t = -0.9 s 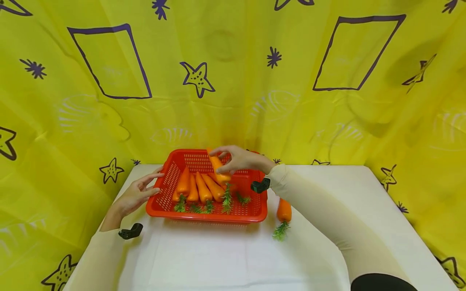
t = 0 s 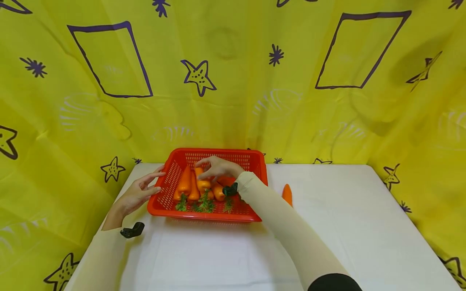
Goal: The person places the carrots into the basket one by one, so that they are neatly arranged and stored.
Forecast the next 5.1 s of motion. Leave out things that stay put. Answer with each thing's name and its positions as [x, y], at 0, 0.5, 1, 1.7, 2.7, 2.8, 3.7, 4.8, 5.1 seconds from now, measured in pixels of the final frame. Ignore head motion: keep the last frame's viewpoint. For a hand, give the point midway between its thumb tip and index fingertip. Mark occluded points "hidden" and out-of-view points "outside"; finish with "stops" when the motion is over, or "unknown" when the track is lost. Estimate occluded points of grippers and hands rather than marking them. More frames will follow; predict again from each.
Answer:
right hand: [198, 174] [195, 176] [193, 177] [199, 177] [254, 166] [264, 167] [304, 179] [285, 197] [285, 198]

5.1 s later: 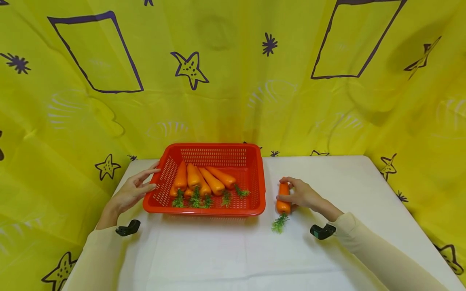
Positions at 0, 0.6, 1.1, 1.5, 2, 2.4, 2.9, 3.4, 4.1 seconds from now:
orange toy carrot with green leaves: [283, 198] [284, 198] [285, 200] [290, 195] [294, 185] [293, 179] [269, 165] [235, 162] [209, 175]
right hand: [282, 191] [282, 192] [283, 192] [286, 188] [292, 178] [291, 171] [267, 158] [232, 157] [207, 169]

